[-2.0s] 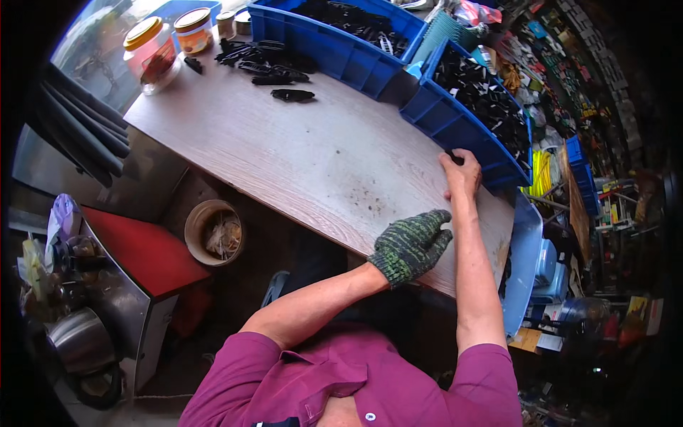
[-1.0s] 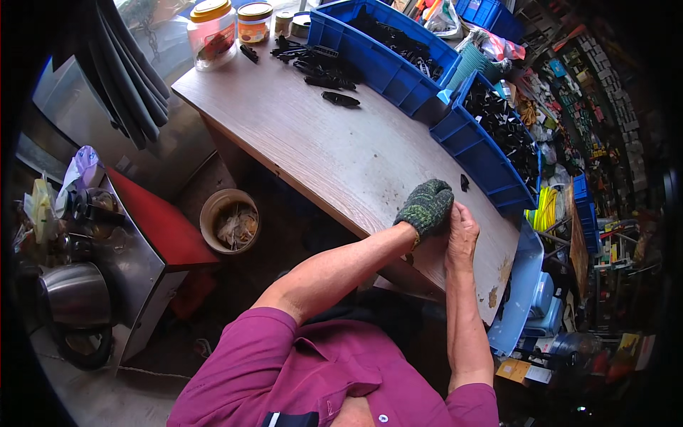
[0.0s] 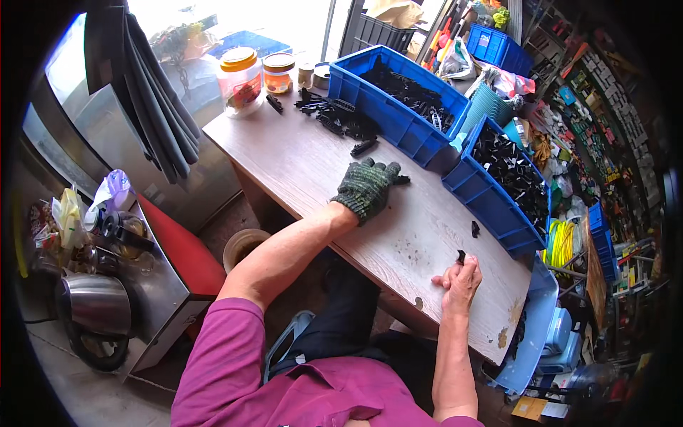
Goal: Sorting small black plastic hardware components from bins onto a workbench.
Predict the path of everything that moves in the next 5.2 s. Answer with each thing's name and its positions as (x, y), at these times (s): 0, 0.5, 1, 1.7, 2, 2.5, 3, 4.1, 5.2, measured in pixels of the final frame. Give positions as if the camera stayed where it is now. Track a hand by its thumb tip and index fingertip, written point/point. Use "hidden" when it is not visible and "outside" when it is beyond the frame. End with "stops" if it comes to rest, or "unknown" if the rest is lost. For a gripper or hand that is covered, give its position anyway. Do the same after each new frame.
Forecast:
small black plastic clip: (461, 256) (468, 257) (462, 264) (483, 271) (528, 294) hidden hidden hidden hidden
small black plastic clip: (475, 228) (475, 228) (475, 228) (475, 228) (475, 228) (475, 228) (476, 234) (443, 251) hidden
long black plastic piece: (397, 179) (440, 243) (453, 263) (475, 269) (523, 289) hidden hidden hidden hidden
long black plastic piece: (364, 146) (364, 146) (364, 146) (364, 146) (375, 157) (393, 174) (410, 190) (407, 195) (455, 260)
left hand: (387, 187)/(395, 176) (434, 242)/(434, 238) (446, 258)/(447, 251) (440, 230)/(438, 214) (366, 141)/(360, 135) (404, 201)/(397, 187) (405, 192)/(397, 185) (403, 205)/(398, 188) (447, 256)/(449, 244)
right hand: (472, 254)/(460, 263) (478, 255)/(464, 266) (473, 262)/(463, 270) (492, 268)/(480, 274) (543, 290)/(533, 289) (487, 239)/(488, 247) (478, 225)/(480, 233) (456, 241)/(444, 253) (464, 258)/(456, 269)

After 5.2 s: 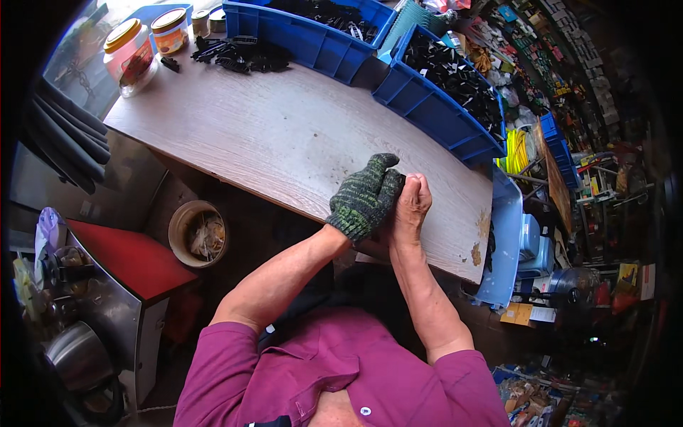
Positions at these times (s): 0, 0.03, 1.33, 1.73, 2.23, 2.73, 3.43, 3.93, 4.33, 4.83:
left hand: (391, 176)/(390, 161) (391, 176)/(391, 161) (377, 178)/(381, 164) (376, 176)/(379, 162) (374, 173)/(377, 158) (372, 169)/(376, 157) (417, 172)/(426, 149) (499, 143)/(511, 121) (481, 117)/(479, 101) (476, 102)/(473, 92)
right hand: (412, 174)/(405, 187) (413, 174)/(405, 188) (480, 241)/(472, 241) (467, 233)/(461, 234) (464, 230)/(458, 233) (461, 228)/(456, 230) (489, 200)/(480, 204) (484, 174)/(477, 180) stops

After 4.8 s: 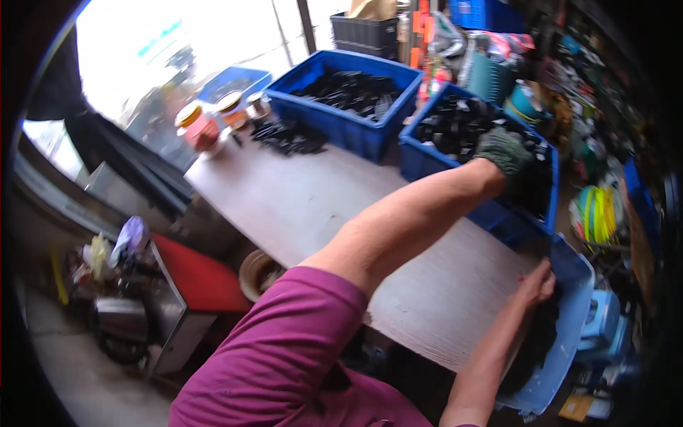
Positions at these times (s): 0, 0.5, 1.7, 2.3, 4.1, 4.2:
left hand: (525, 167)/(523, 153) (533, 182)/(528, 167) (526, 186)/(520, 179) (550, 197)/(544, 193) (514, 120)/(508, 110) (511, 124)/(506, 113)
right hand: (546, 256)/(541, 264) (552, 261)/(550, 264) (551, 260)/(548, 264) (564, 278)/(560, 282) (544, 261)/(540, 266) (544, 261)/(540, 265)

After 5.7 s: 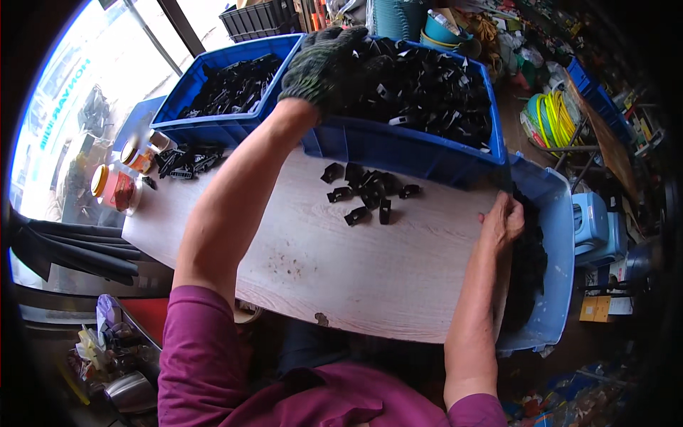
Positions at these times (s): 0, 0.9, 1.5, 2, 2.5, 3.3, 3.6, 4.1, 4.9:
handful of black plastic clips: hidden hidden hidden hidden (391, 63) (392, 112) (382, 192) (380, 198) (380, 198)
left hand: (379, 63)/(362, 31) (401, 72)/(392, 61) (392, 57)/(385, 49) (397, 61)/(388, 58) (392, 51)/(385, 48) (403, 129)/(391, 76) (392, 202)/(395, 158) (364, 172)/(370, 147) (371, 203)/(368, 159)

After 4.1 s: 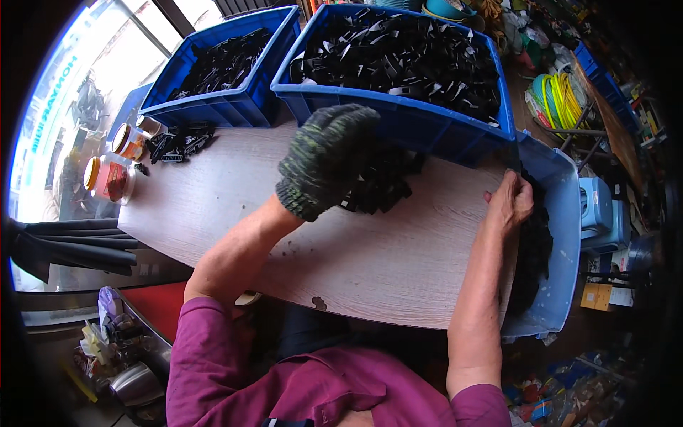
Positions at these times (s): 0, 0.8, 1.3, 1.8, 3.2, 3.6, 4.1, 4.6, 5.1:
handful of black plastic clips: hidden hidden hidden hidden hidden (393, 60) (386, 55) (378, 39) (400, 168)
left hand: (368, 146)/(375, 119) (376, 180)/(373, 132) (390, 75)/(374, 35) (396, 79)/(392, 41) (399, 63)/(394, 55) (404, 68)/(397, 57) (406, 60)/(395, 51) (395, 24)/(389, 8) (416, 171)/(417, 140)

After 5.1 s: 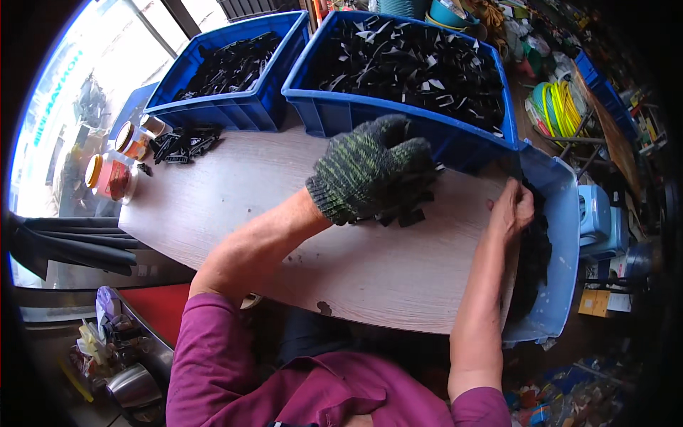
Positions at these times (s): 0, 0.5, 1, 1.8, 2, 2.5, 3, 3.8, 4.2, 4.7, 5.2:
handful of black plastic clips: (408, 176) (380, 183) (380, 183) (380, 183) (380, 183) (380, 183) (380, 183) (380, 183) hidden hidden hidden
handful of black plastic clips: hidden hidden hidden hidden hidden hidden (409, 58) (409, 70) (403, 181) (391, 186) (391, 186)
left hand: (423, 179)/(425, 150) (396, 172)/(404, 141) (361, 157)/(378, 130) (415, 92)/(421, 58) (437, 41)/(422, 12) (428, 70)/(422, 53) (428, 63)/(422, 53) (440, 60)/(434, 43) (406, 175)/(416, 147) (384, 153)/(394, 133) (428, 99)/(428, 65)

